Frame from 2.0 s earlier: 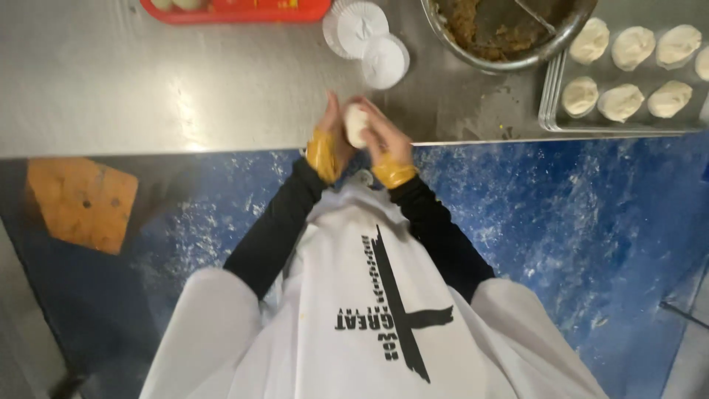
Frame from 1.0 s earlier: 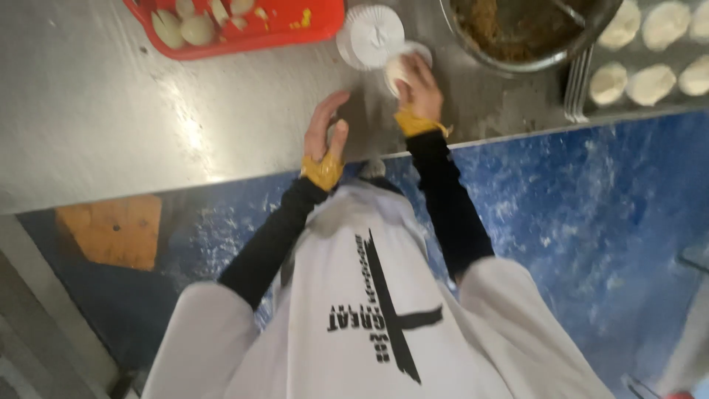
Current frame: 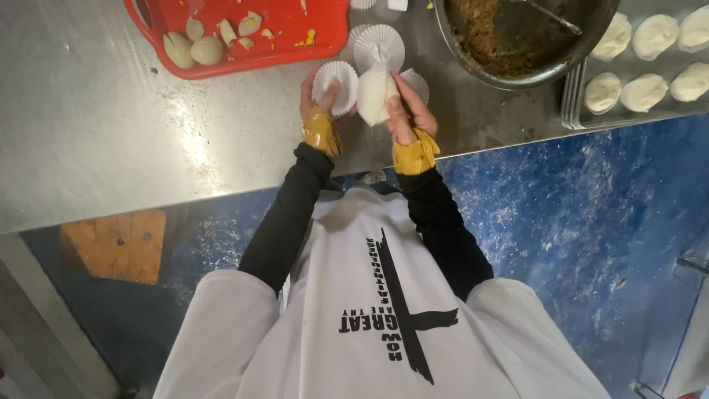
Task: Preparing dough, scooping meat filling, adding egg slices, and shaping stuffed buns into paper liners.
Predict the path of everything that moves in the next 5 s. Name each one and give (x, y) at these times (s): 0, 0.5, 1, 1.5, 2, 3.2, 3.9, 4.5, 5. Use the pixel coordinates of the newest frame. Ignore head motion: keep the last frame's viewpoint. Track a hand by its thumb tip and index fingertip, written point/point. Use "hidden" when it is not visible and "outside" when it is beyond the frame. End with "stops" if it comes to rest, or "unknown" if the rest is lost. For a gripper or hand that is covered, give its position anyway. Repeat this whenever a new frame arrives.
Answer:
stuffed white bun: (376, 96) (396, 110) (457, 125) (535, 141) outside outside (650, 95) (517, 37) hidden
single white paper liner: (373, 99) (402, 111) (535, 141) (607, 141) outside outside hidden hidden hidden
stack of white paper liners: (335, 86) (337, 88) (305, 78) stops
left hand: (323, 81)/(324, 69) (349, 103)/(319, 71) (384, 95)/(412, 82) (486, 132)/(478, 95) (504, 118)/(492, 102) (432, 123)/(430, 105) (175, 112)/(190, 98) (85, 137)/(102, 126) outside
right hand: (395, 98)/(394, 75) (414, 114)/(409, 93) (414, 130)/(427, 91) (501, 139)/(494, 123) outside (655, 104)/(692, 86) (425, 94)/(431, 75) (179, 95)/(161, 80) outside

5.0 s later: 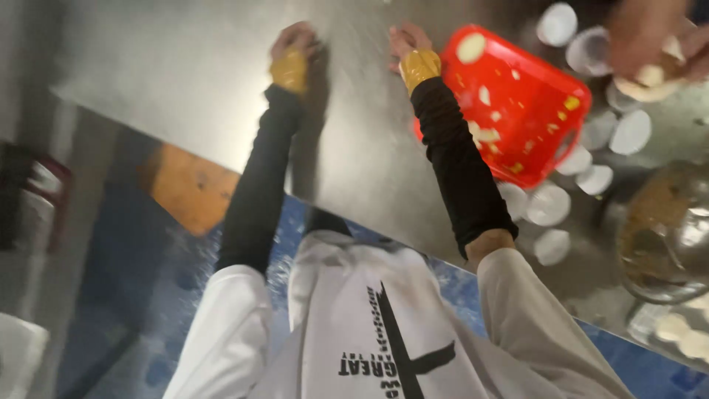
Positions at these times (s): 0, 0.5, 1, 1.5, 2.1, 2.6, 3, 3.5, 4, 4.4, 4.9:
piece of dough: hidden outside (360, 182) (369, 229) stops
piece of dough: hidden (391, 10) (405, 202) (416, 225) (410, 265) stops
piece of dough: hidden outside hidden hidden (305, 40) (363, 231) (447, 285) (485, 344) stops
piece of dough: hidden outside hidden hidden (337, 48) (399, 248) (488, 362) (482, 376) outside (476, 391) (466, 388)
left hand: (307, 31)/(306, 24) outside (361, 178)/(360, 149) (361, 146)/(349, 118) (305, 45)/(292, 42) (359, 229)/(363, 208) (437, 282)/(449, 267) (492, 395)/(492, 362) (483, 396)/(486, 384) (470, 361)/(489, 382) (464, 372)/(472, 369)
right hand: (392, 33)/(401, 23) outside (408, 204)/(421, 187) (412, 221)/(442, 213) (328, 59)/(347, 57) (400, 253)/(412, 240) (487, 367)/(498, 358) (476, 372)/(483, 363) (484, 383)/(498, 377) outside/(466, 376) outside/(478, 374)

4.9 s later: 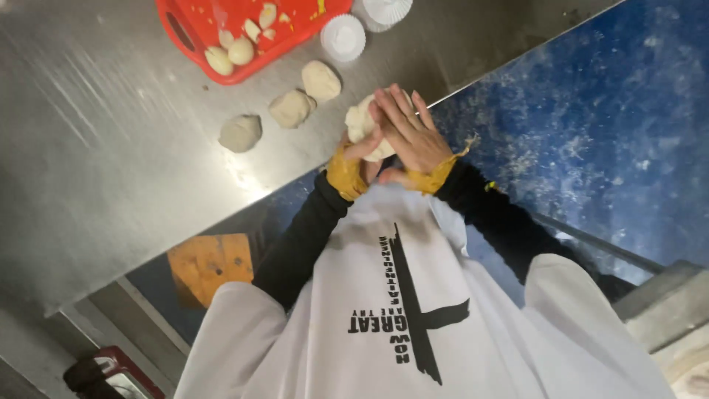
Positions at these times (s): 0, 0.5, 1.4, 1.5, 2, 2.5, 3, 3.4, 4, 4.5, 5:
piece of dough: (370, 129) (425, 102) (485, 110) (475, 125) (458, 70) (460, 55) (480, 19) outside outside outside outside
left hand: (348, 119)/(383, 104) (363, 81)/(440, 71) (419, 94)/(491, 96) (412, 93)/(477, 85) (453, 66)/(459, 47) (454, 59)/(456, 33) (475, 24)/(475, 5) outside outside outside outside
right hand: (377, 182)/(376, 102) (448, 190)/(412, 118) (488, 112)/(478, 81) (487, 118)/(487, 102) (466, 52)/(477, 18) (471, 37)/(475, 7) outside outside outside outside outside

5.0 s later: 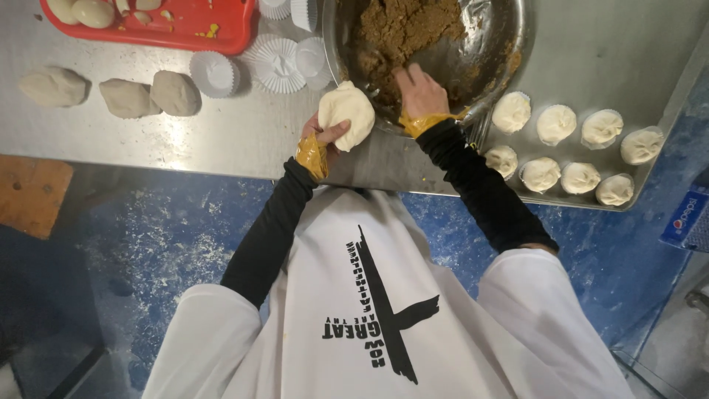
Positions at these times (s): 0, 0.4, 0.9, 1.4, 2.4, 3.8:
piece of dough: (346, 115) (346, 116) (347, 115) (360, 88) (373, 78) (336, 96)
metal spoon: (390, 71) (392, 72) (393, 98) (425, 72) (416, 75) (394, 93)
scoop of brown meat filling: (374, 63) (377, 64) (371, 82) (402, 49) (377, 76) (341, 95)
left hand: (345, 123)/(346, 101) (346, 123)/(346, 101) (347, 124)/(348, 101) (329, 73)/(354, 67) (360, 81)/(368, 53) (319, 92)/(330, 72)
right hand: (408, 91)/(400, 71) (413, 89)/(406, 69) (417, 106)/(403, 93) (445, 89)/(434, 74) (448, 120)/(440, 97) (410, 97)/(403, 87)

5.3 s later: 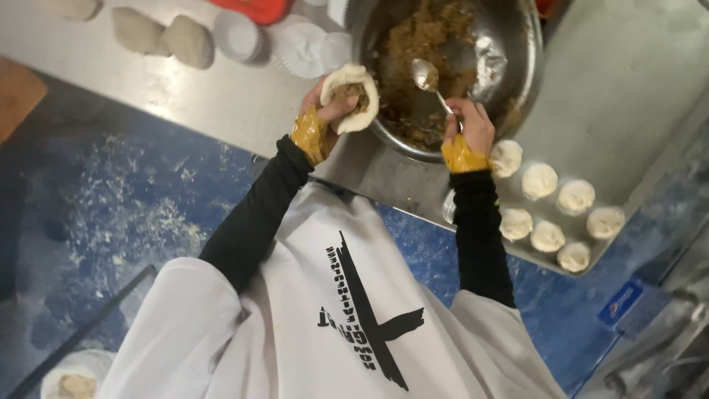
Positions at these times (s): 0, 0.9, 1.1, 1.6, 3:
piece of dough: (350, 98) (190, 149) (185, 156) stops
metal spoon: (438, 93) (437, 120) stops
scoop of brown meat filling: (351, 98) (194, 148) (189, 155) (185, 152) (187, 150)
left hand: (352, 99)/(352, 71) (178, 144)/(190, 126) (172, 151)/(183, 134) (169, 149)/(178, 129) (170, 147)/(180, 128)
right hand: (457, 113)/(453, 103) (204, 1)/outside (212, 8)/outside (225, 19)/outside (236, 2)/outside

